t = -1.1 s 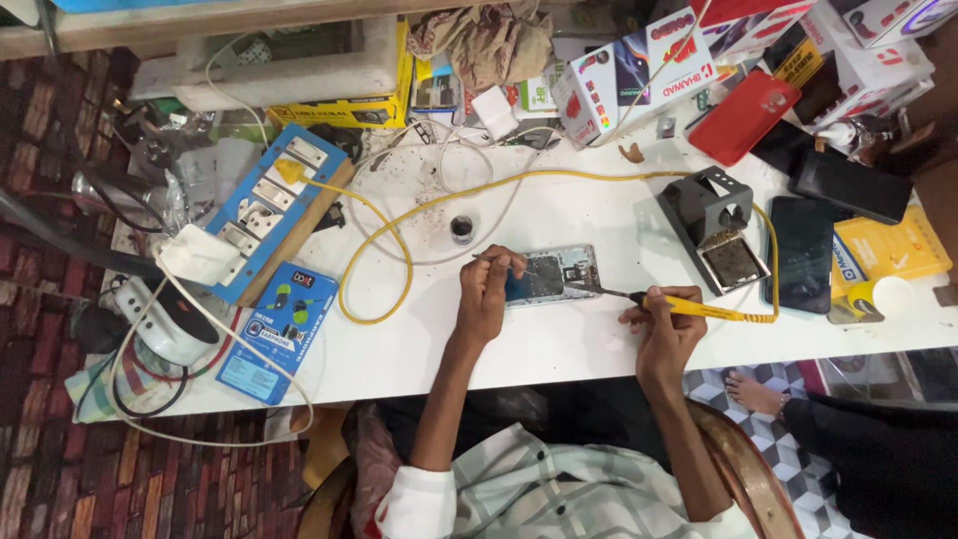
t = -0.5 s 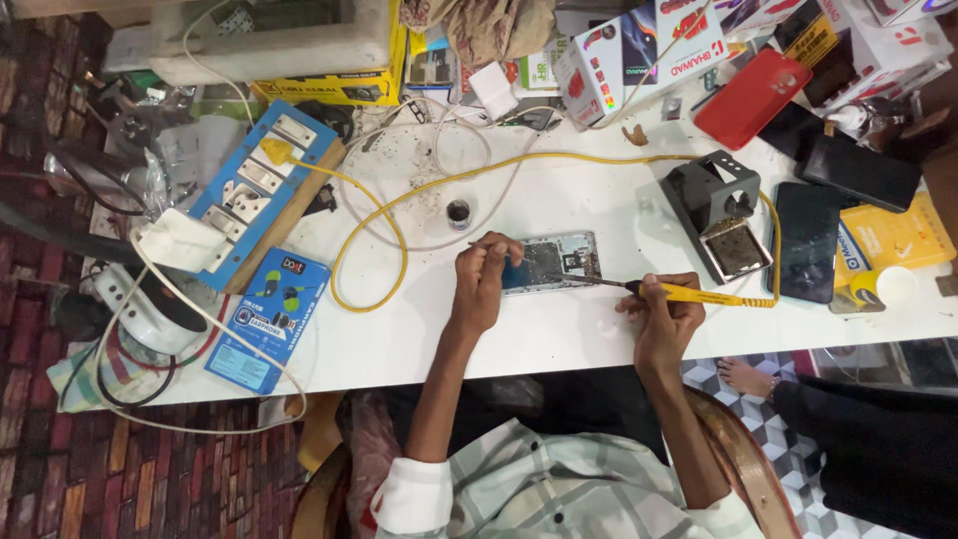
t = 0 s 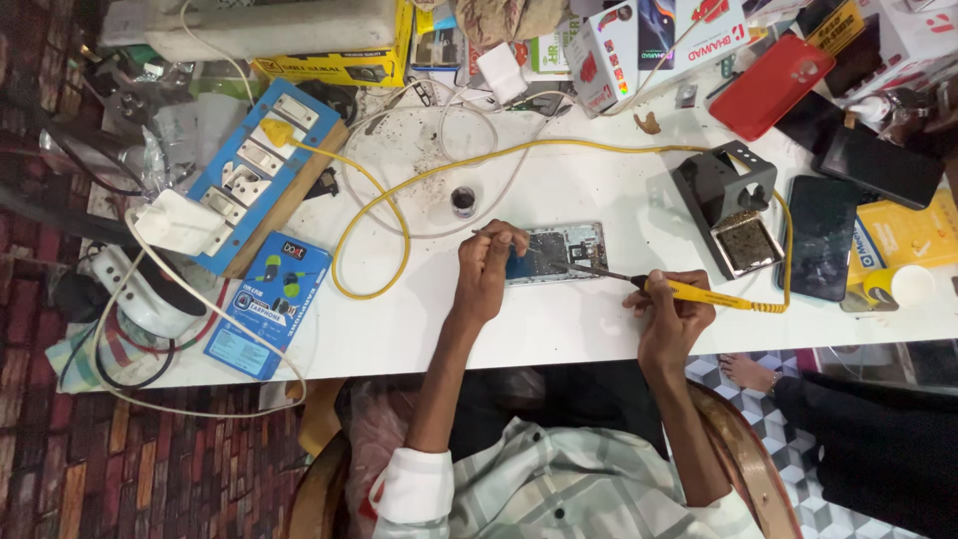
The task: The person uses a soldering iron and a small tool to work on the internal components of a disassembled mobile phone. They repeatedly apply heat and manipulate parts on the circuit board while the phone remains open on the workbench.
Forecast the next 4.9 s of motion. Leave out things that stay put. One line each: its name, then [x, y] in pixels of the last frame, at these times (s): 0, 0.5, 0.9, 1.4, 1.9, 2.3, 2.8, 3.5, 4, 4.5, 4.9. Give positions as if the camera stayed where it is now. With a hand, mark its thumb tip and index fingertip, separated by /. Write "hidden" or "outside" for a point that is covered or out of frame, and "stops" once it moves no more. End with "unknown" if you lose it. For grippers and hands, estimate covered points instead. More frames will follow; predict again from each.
yellow soldering iron: [678, 290] [672, 297] [676, 299] [679, 294] [684, 296] [683, 300] [681, 300] [682, 292] [668, 288] [658, 311] [666, 317]
right hand: [658, 275]/[664, 280] [645, 283]/[654, 283] [651, 284]/[658, 286] [657, 280]/[658, 284] [663, 281]/[663, 283] [664, 283]/[668, 291] [661, 284]/[663, 285] [664, 277]/[664, 278] [648, 272]/[649, 277] [636, 292]/[641, 291] [647, 301]/[652, 299]

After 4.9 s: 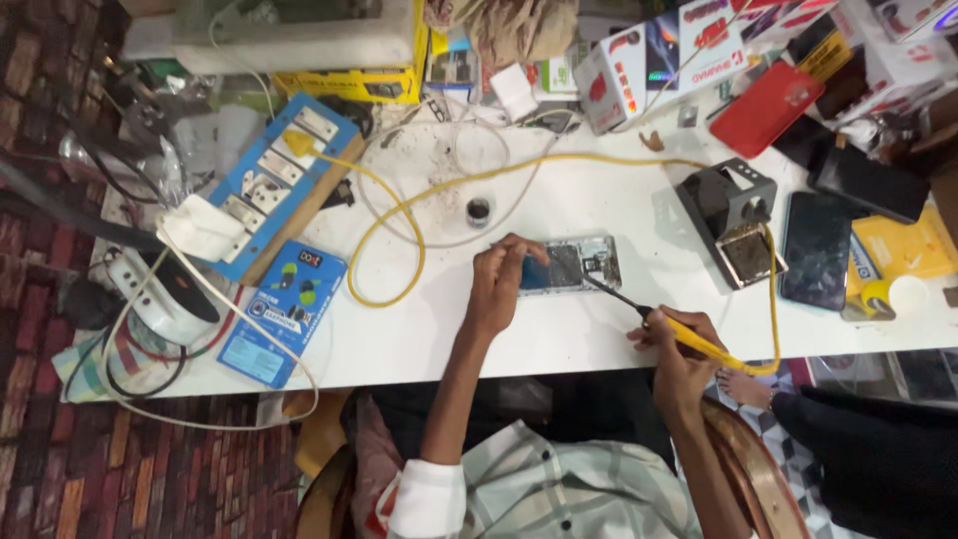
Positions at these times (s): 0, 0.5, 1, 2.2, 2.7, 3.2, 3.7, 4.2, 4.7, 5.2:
yellow soldering iron: [677, 329] [714, 303] [708, 302] [676, 275] [675, 275] stops
right hand: [658, 314]/[662, 312] [704, 282]/[698, 286] [697, 283]/[693, 287] [659, 260]/[650, 266] [658, 257]/[650, 266] [661, 257]/[651, 264] stops

